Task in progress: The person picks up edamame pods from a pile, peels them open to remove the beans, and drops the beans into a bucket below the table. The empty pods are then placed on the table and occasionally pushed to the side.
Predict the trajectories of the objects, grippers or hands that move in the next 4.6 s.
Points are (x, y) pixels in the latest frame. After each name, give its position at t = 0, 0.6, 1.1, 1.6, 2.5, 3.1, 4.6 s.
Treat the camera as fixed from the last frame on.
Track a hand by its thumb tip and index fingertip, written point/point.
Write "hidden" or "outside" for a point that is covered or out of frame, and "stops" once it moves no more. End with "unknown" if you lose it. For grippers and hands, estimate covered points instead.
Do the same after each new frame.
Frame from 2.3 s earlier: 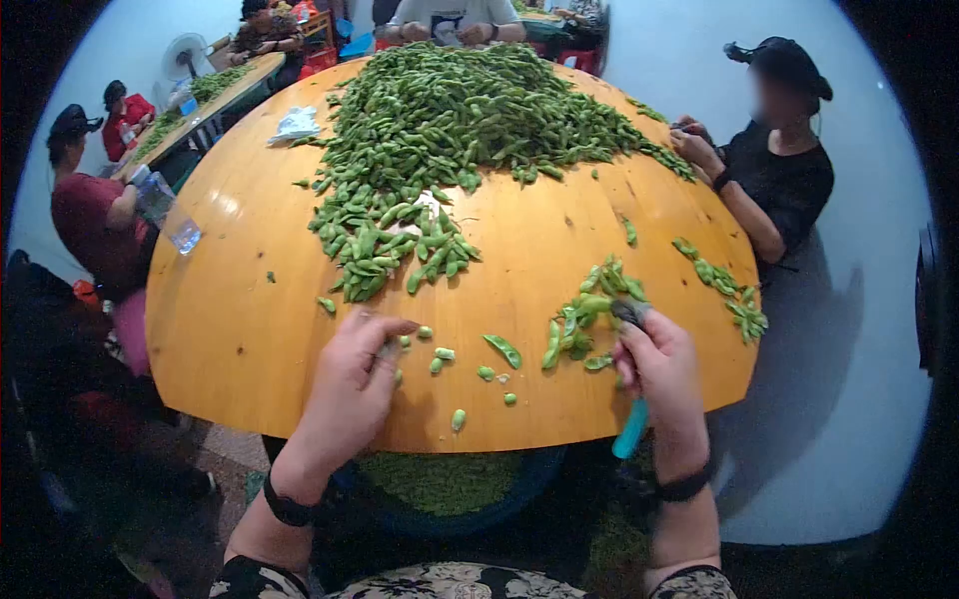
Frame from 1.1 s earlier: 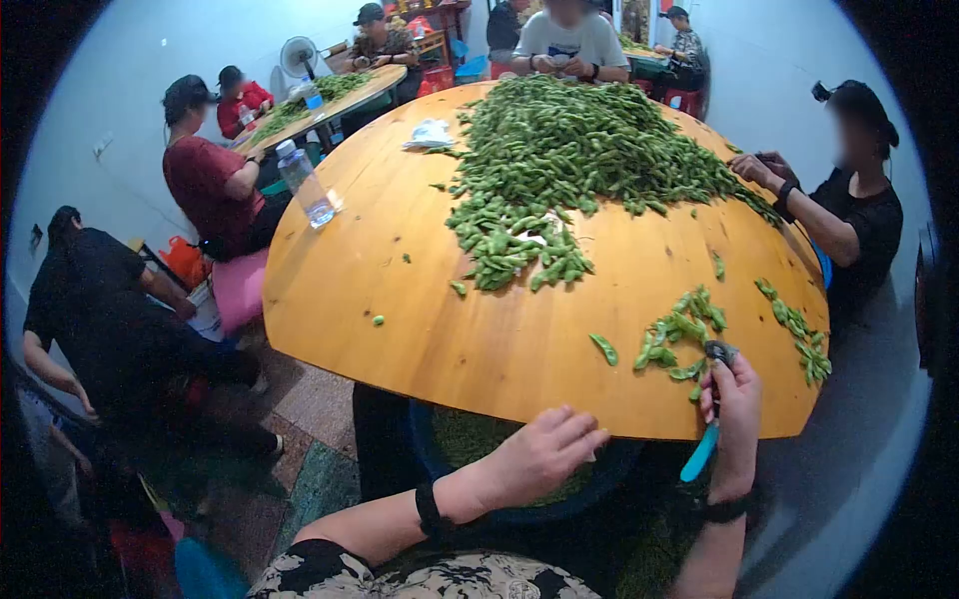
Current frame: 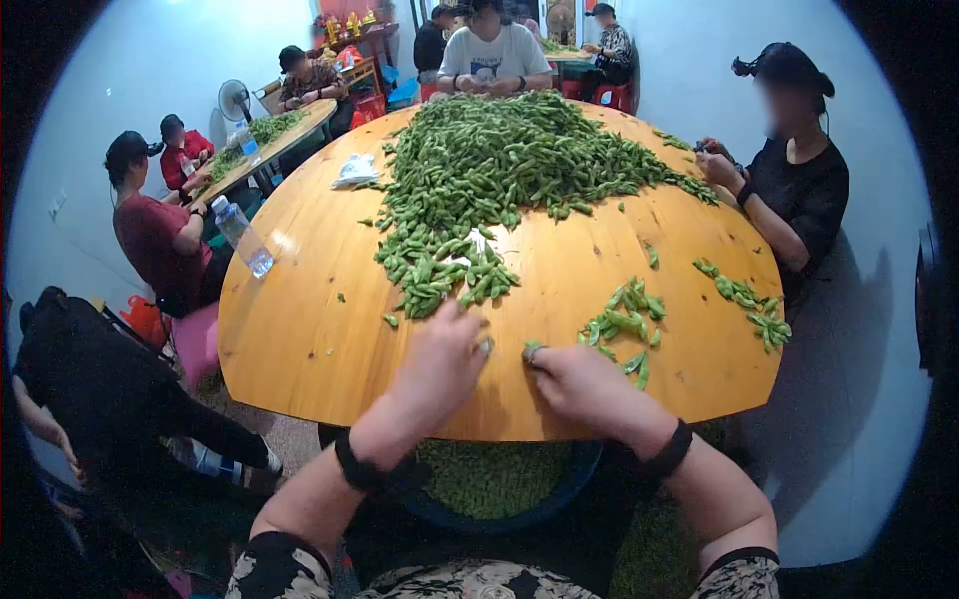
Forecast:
turquoise-handled peeling tool: (625, 421) (579, 414) (572, 404) (557, 401) (561, 409) (619, 403) (574, 390)
green edamame pod: hidden (521, 318) (538, 306) (530, 304) (526, 318) hidden hidden
left hand: (483, 343)/(483, 328) (510, 324)/(516, 317) (526, 317)/(533, 303) (523, 319)/(532, 308) (522, 322)/(531, 320) (483, 292)/(477, 285) (529, 320)/(541, 297)
right hand: (547, 372)/(547, 370) (546, 347)/(537, 352) (546, 334)/(541, 349) (538, 330)/(530, 323) (541, 338)/(533, 329) (600, 335)/(593, 335) (552, 319)/(543, 321)

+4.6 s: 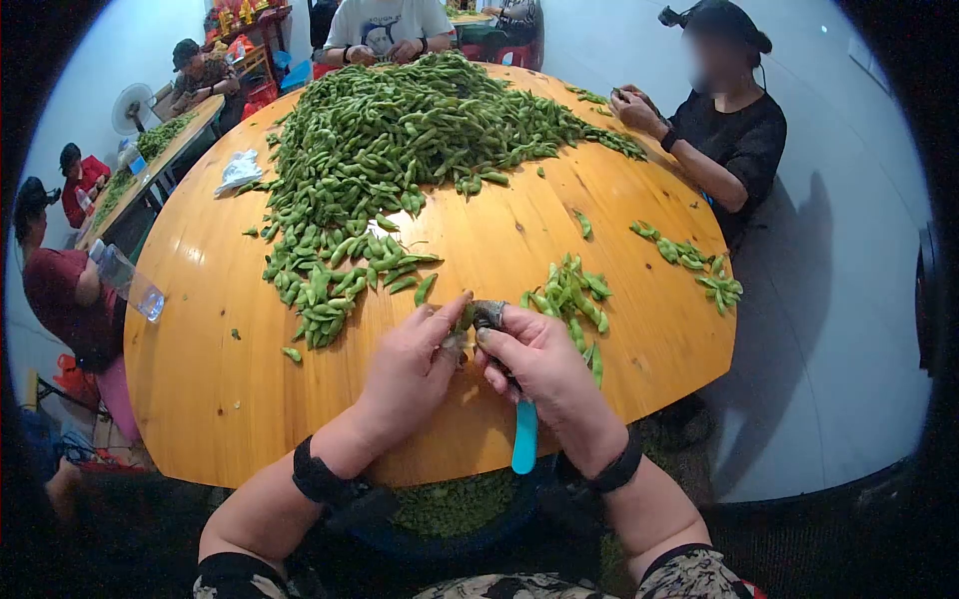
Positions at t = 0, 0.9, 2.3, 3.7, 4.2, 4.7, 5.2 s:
green edamame pod: (466, 314) (462, 320) (452, 329) (452, 332) (452, 332) (453, 327) (439, 321)
left hand: (455, 336)/(465, 305) (451, 338)/(467, 299) (443, 346)/(470, 300) (447, 348)/(469, 305) (454, 347)/(472, 311) (440, 322)/(463, 293) (429, 313)/(449, 303)
right hand: (483, 333)/(473, 336) (485, 342)/(473, 348) (470, 352)/(464, 365) (467, 354)/(461, 363) (471, 346)/(463, 356) (479, 330)/(473, 339) (459, 334)/(450, 344)

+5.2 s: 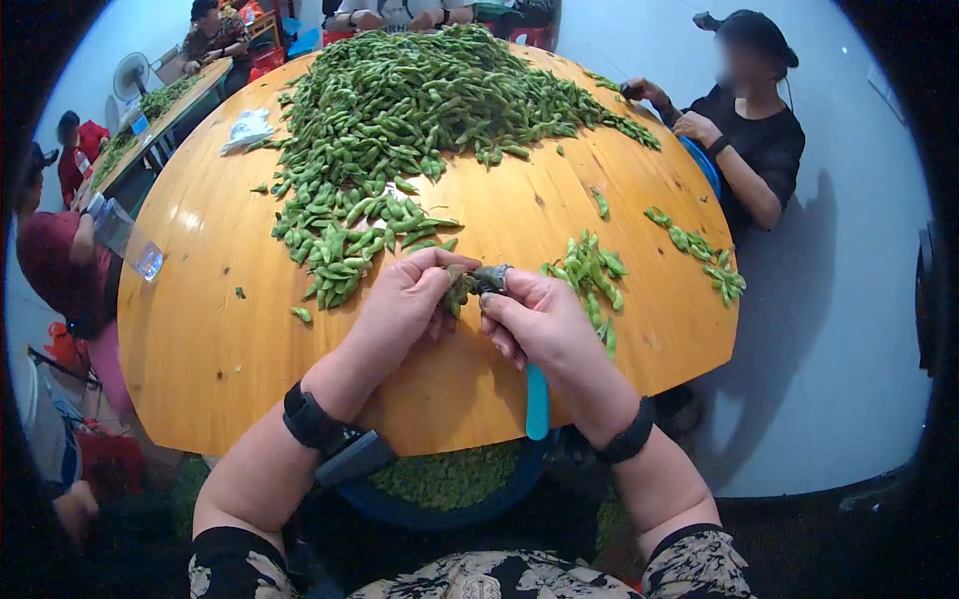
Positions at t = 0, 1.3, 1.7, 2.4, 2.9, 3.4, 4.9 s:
turquoise-handled peeling tool: (536, 377) (541, 391) (533, 399) (539, 409) (541, 408) (551, 411) (566, 405)
green edamame pod: (466, 285) (493, 278) (479, 290) (474, 297) (486, 300) (492, 293) (498, 280)
left hand: (455, 276)/(475, 268) (488, 292)/(490, 276) (461, 289)/(467, 288) (459, 297)/(475, 303) (481, 296)/(489, 299) (489, 302)/(492, 299) (474, 296)/(479, 302)
right hand: (487, 299)/(478, 308) (506, 305)/(491, 305) (499, 315)/(485, 312) (502, 329)/(489, 325) (509, 327)/(498, 324) (521, 328)/(509, 326) (535, 321)/(527, 323)

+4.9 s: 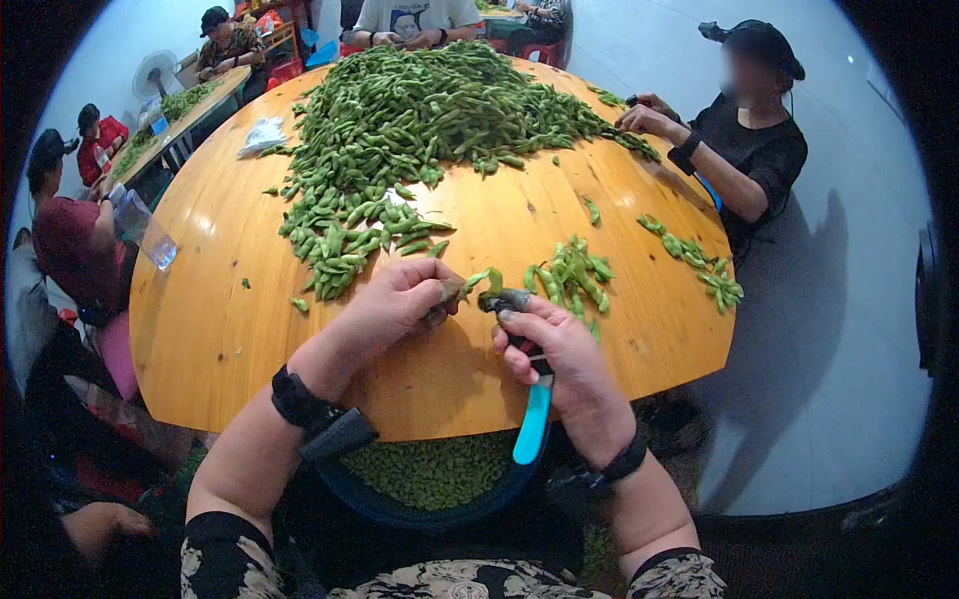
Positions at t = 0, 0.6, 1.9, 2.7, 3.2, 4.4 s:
turquoise-handled peeling tool: (539, 397) (539, 398) (531, 399) (597, 395) (571, 392) (525, 377)
green edamame pod: (484, 279) (474, 298) (482, 279) (608, 237) stops
green edamame pod: (437, 250) (437, 250) (437, 250) (437, 250) (452, 257) (480, 279)
left hand: (454, 289)/(460, 296) (464, 316)/(465, 301) (453, 298)/(473, 281) (456, 336)/(462, 331) (444, 266)/(439, 257) (465, 290)/(486, 267)
right hand: (510, 314)/(503, 316) (491, 319)/(478, 319) (509, 313)/(500, 310) (549, 326)/(540, 329) (530, 315)/(520, 319) (499, 294)/(489, 300)

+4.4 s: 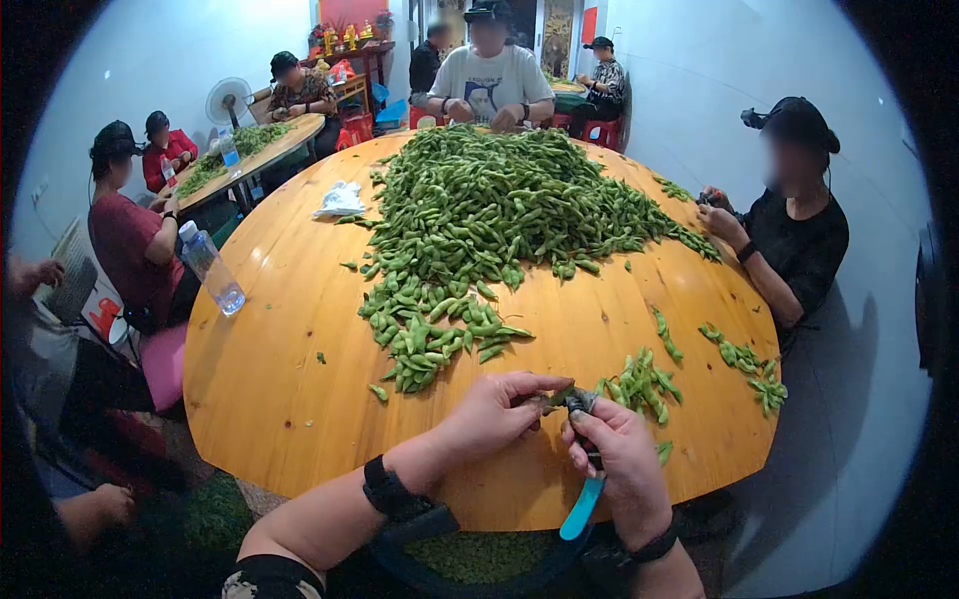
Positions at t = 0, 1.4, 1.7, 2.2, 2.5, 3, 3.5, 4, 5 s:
turquoise-handled peeling tool: (592, 487) (588, 479) (582, 476) (589, 473) (592, 482) (601, 481) (581, 494) (594, 502) (648, 495)
left hand: (546, 404)/(567, 383) (548, 398)/(557, 381) (540, 386)/(552, 381) (547, 377)/(558, 382) (544, 390)/(541, 384) (539, 393)/(537, 396) (548, 406)/(535, 415) (534, 412)/(552, 402) (511, 322)/(509, 315)
right hand: (579, 413)/(569, 417) (573, 402)/(564, 404) (568, 401)/(556, 396) (569, 401)/(558, 400) (569, 410)/(557, 410) (590, 401)/(577, 398) (571, 415)/(557, 407) (579, 428)/(565, 419) (640, 425)/(624, 413)

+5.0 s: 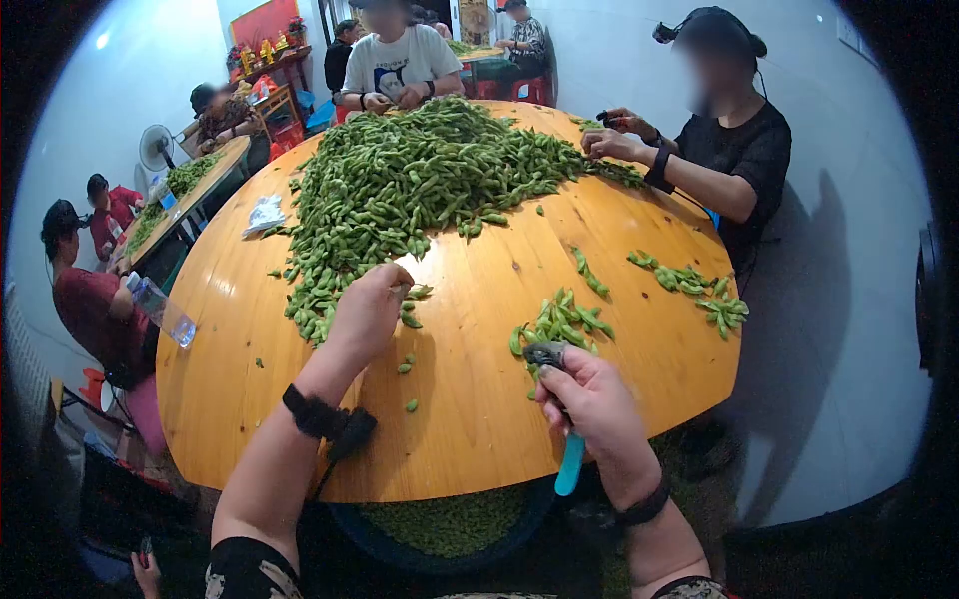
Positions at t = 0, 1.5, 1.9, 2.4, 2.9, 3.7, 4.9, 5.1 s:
turquoise-handled peeling tool: (575, 445) (494, 434) (499, 431) (486, 442) (573, 433) (523, 451) (498, 446) (496, 444)
green edamame pod: (418, 291) (448, 349) (441, 342) (436, 348) (529, 352) hidden hidden hidden
green edamame pod: (409, 319) (409, 319) (409, 319) (409, 319) (409, 319) (459, 356) (447, 360) (443, 360)
left hand: (405, 291)/(404, 284) (438, 356)/(451, 342) (440, 351)/(451, 344) (430, 350)/(443, 352) (415, 377)/(427, 369) (445, 359)/(451, 351) (441, 369)/(444, 345) (436, 371)/(442, 350)
right hand: (547, 370)/(531, 360) (461, 361)/(454, 367) (458, 360)/(448, 363) (452, 368)/(441, 361) (548, 354)/(537, 347) (477, 366)/(465, 362) (457, 376)/(454, 391) (454, 372)/(449, 383)

